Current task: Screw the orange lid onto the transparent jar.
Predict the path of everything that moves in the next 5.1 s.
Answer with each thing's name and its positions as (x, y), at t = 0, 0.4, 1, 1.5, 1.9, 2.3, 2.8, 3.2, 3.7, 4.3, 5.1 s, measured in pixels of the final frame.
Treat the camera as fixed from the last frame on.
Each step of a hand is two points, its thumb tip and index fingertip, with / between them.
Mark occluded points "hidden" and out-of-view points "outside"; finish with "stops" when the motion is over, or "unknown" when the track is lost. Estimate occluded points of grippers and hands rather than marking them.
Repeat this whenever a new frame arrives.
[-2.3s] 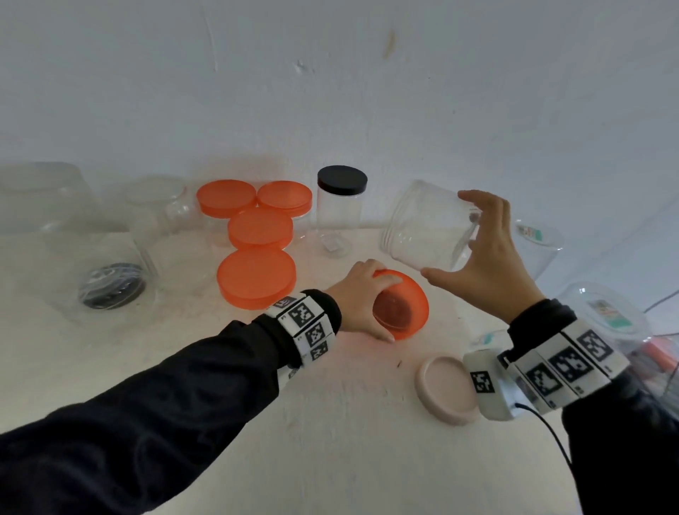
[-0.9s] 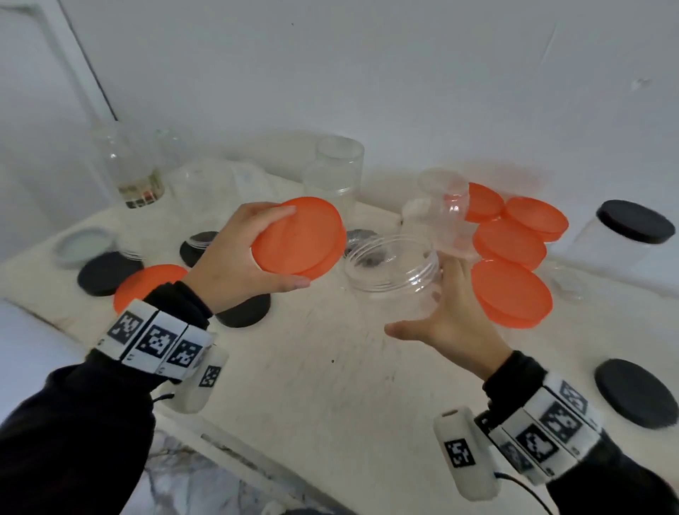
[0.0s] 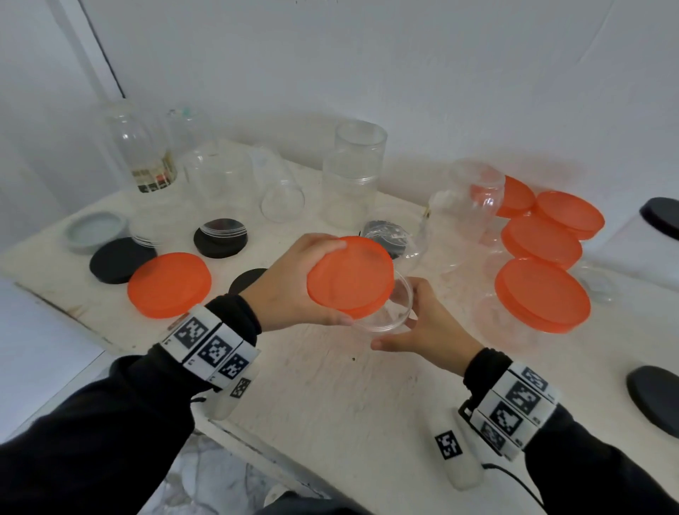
orange lid: (351, 277) (370, 291) (363, 291) (361, 299) (362, 301) (361, 300) (361, 306) (362, 306) (365, 307) (417, 299) (486, 283)
wide transparent jar: (380, 311) (371, 324) (359, 327) (360, 334) (360, 337) (362, 337) (361, 343) (363, 344) (362, 346) (406, 341) (465, 317)
left hand: (354, 322)/(351, 241) (370, 339)/(373, 255) (352, 340)/(358, 260) (354, 338)/(363, 270) (353, 340)/(364, 273) (354, 344)/(364, 270) (349, 343)/(366, 274) (351, 348)/(372, 276) (353, 352)/(374, 280) (409, 342)/(409, 269) (469, 306)/(460, 256)
right hand: (370, 344)/(391, 282) (365, 344)/(386, 280) (359, 340)/(358, 239) (385, 333)/(323, 270) (385, 335)/(323, 278) (343, 330)/(352, 263) (360, 346)/(328, 269) (350, 346)/(336, 268) (350, 346)/(343, 267) (417, 340)/(413, 304) (494, 330)/(491, 301)

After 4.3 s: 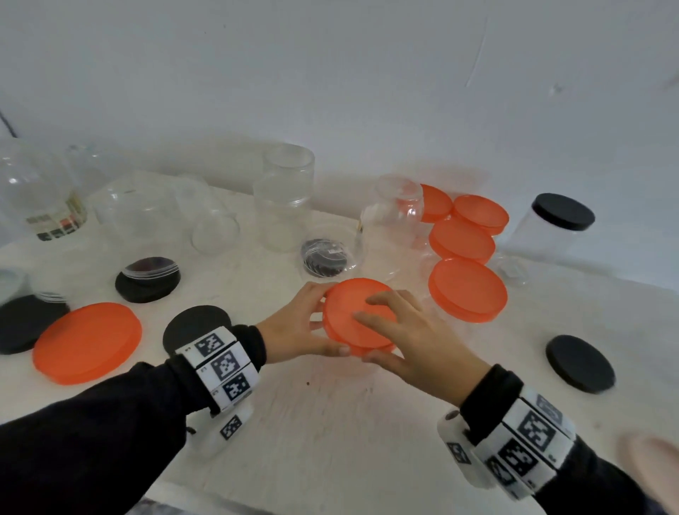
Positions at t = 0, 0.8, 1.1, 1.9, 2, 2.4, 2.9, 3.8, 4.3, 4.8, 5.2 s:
orange lid: (360, 313) (420, 286) (425, 278) stops
wide transparent jar: (355, 356) (408, 321) (412, 314) (418, 309) stops
black lid: (579, 363) (579, 363) (579, 363) (579, 363) (579, 363) (604, 373) (585, 366) (590, 374) (522, 359) (542, 339) (587, 347)
tall transparent jar: hidden hidden hidden outside outside outside outside outside (627, 379) (624, 394) (634, 407)
left hand: (356, 358)/(349, 285) (408, 310)/(394, 265) (415, 301)/(400, 259) (473, 356)/(478, 347) (510, 393)/(512, 390) (600, 406)/(611, 364) (589, 400)/(600, 350) (639, 431)/(628, 348) (571, 412)/(541, 324) (596, 393)/(547, 305) (643, 401)/(598, 315)
right hand: (364, 353)/(357, 318) (434, 329)/(426, 303) (438, 318)/(429, 294) (566, 362)/(562, 340) (616, 374)/(613, 353) outside (659, 400)/outside (629, 372)/(674, 324) (558, 401)/(586, 324) (547, 415)/(574, 342) (553, 423)/(572, 362)

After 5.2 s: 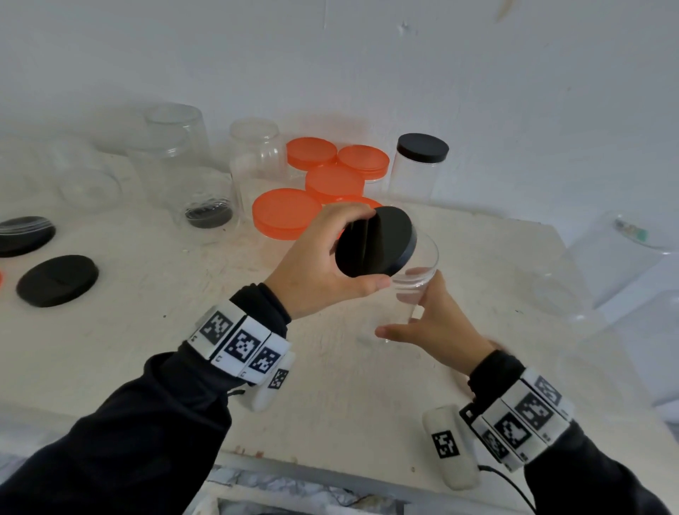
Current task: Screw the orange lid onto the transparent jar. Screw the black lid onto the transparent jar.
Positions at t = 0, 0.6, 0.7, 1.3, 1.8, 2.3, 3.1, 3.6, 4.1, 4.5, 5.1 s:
black lid: (375, 243) (402, 248) (402, 249) (389, 249) (392, 252) (389, 250) (388, 251) (389, 250) (398, 257) (386, 251) (391, 256)
tall transparent jar: (403, 289) (394, 307) (394, 308) (384, 307) (387, 306) (388, 307) (387, 307) (382, 299) (387, 303) stops
left hand: (388, 273)/(378, 212) (417, 278)/(409, 217) (417, 283)/(409, 214) (406, 299)/(391, 233) (406, 300)/(393, 238) (403, 303)/(394, 240) (406, 304)/(398, 243) (398, 301)/(400, 242) (400, 303)/(405, 240) (402, 299)/(403, 249) (398, 303)/(403, 251)
right hand: (374, 326)/(403, 275) (374, 327)/(402, 272) (375, 332)/(403, 271) (387, 290)/(350, 211) (413, 288)/(349, 239) (396, 294)/(351, 240) (363, 275)/(379, 238) (379, 288)/(349, 236) (391, 301)/(345, 238) (372, 284)/(370, 236) (388, 300)/(356, 244)

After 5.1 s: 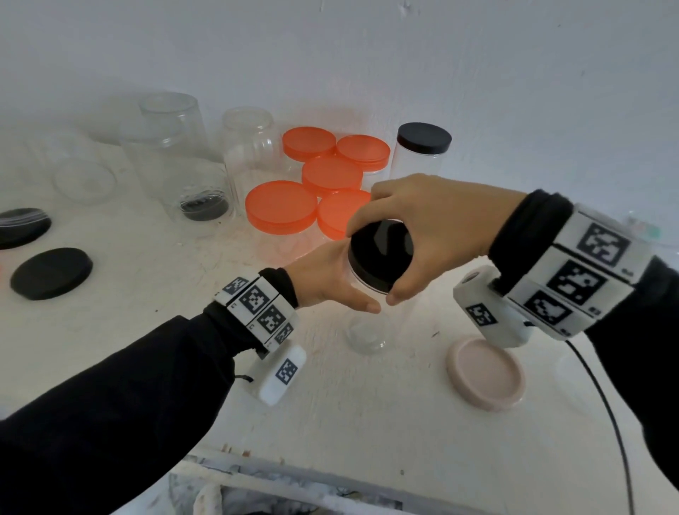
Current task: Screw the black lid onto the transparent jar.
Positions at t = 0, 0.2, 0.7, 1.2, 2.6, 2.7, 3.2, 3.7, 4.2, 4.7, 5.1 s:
black lid: (382, 254) (379, 253) (382, 256) (383, 260) (450, 230) (455, 214) (447, 174) (445, 163) (455, 164) stops
tall transparent jar: (372, 310) (373, 311) (373, 314) (376, 317) (433, 279) (438, 264) (434, 223) (432, 214) (438, 212) stops
transparent jar with green sticker: hidden hidden hidden hidden outside outside outside outside outside outside (672, 363)
left hand: (389, 304)/(397, 248) (390, 309)/(394, 252) (390, 308)/(398, 249) (393, 318)/(398, 254) (369, 229)/(374, 210) (380, 218)/(382, 196) (392, 225)/(384, 190) (392, 223)/(385, 191) (391, 223)/(384, 196) (506, 397)/(542, 337) (478, 409)/(529, 360)
right hand: (377, 301)/(346, 241) (353, 281)/(374, 237) (379, 306)/(341, 245) (354, 287)/(357, 234) (435, 272)/(436, 188) (439, 255)/(448, 177) (431, 210)/(448, 155) (430, 199)/(449, 149) (482, 212)/(500, 166) (620, 332)/(664, 274) (621, 345)/(644, 270)

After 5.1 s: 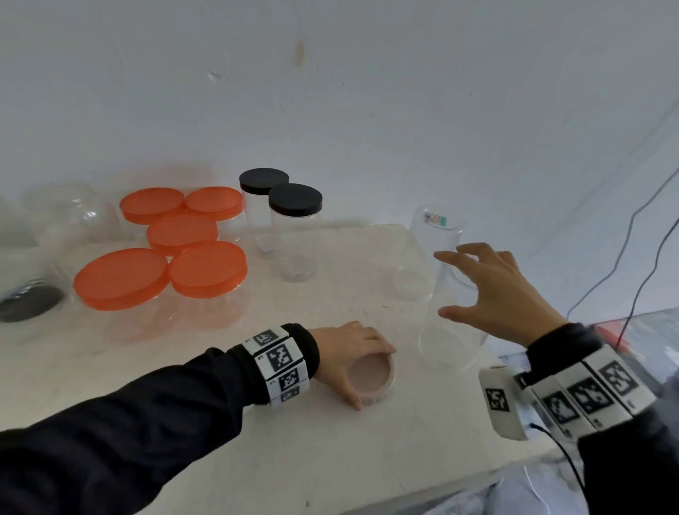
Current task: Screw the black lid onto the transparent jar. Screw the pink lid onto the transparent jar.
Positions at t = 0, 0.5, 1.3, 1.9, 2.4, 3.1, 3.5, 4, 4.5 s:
pink lid: (368, 374) (285, 356) (89, 335) outside outside outside outside outside outside
transparent jar with label: (76, 228) (76, 228) (76, 228) (76, 228) (63, 233) outside (27, 229) (49, 280) (65, 342)
transparent jar with green sticker: (456, 313) (372, 283) (340, 268) hidden hidden hidden hidden hidden hidden
left hand: (364, 406)/(394, 346) (288, 391)/(308, 322) (109, 373)/(104, 279) outside outside outside outside outside outside
right hand: (437, 311)/(434, 250) (358, 280)/(352, 227) (252, 248)/(258, 191) (26, 251)/(18, 184) (39, 242)/(25, 176) outside/(9, 140) (14, 289)/(61, 207) (9, 375)/(68, 290) (15, 438)/(79, 346)

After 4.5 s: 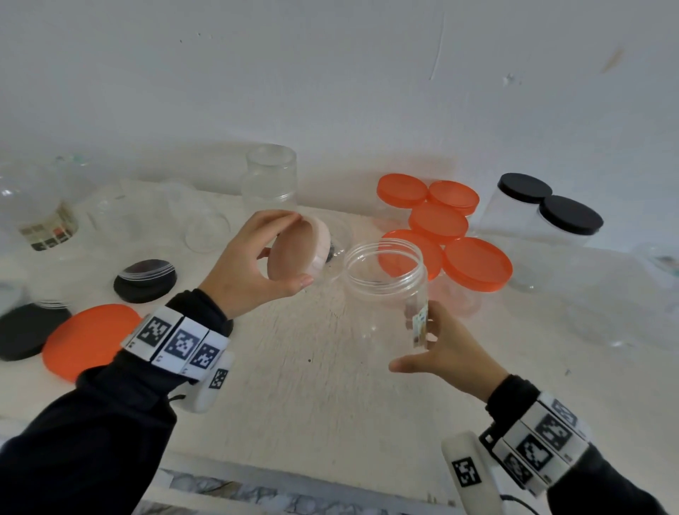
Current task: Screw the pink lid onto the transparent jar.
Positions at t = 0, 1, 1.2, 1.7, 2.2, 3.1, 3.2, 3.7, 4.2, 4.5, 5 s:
pink lid: (298, 251) (398, 270) (398, 275) (393, 273) (386, 281) (385, 287) (384, 289) (386, 294) (390, 294) (349, 236) (211, 129)
transparent jar with label: (386, 301) (388, 324) (388, 325) (376, 322) (369, 329) (369, 335) (368, 336) (372, 340) (370, 338) (308, 273) (167, 146)
left hand: (311, 275)/(303, 215) (412, 301)/(416, 242) (412, 305)/(417, 246) (394, 327)/(369, 229) (390, 334)/(386, 263) (391, 338)/(389, 273) (388, 338)/(388, 277) (390, 344)/(389, 281) (389, 347)/(385, 270) (252, 255)/(244, 222) (9, 173)/outside
right hand: (386, 368)/(403, 308) (379, 362)/(399, 296) (378, 360)/(402, 295) (401, 306)/(381, 220) (408, 311)/(337, 262) (385, 324)/(337, 261) (383, 328)/(338, 262) (380, 335)/(341, 264) (380, 333)/(340, 258) (337, 284)/(311, 192) (192, 160)/(196, 86)

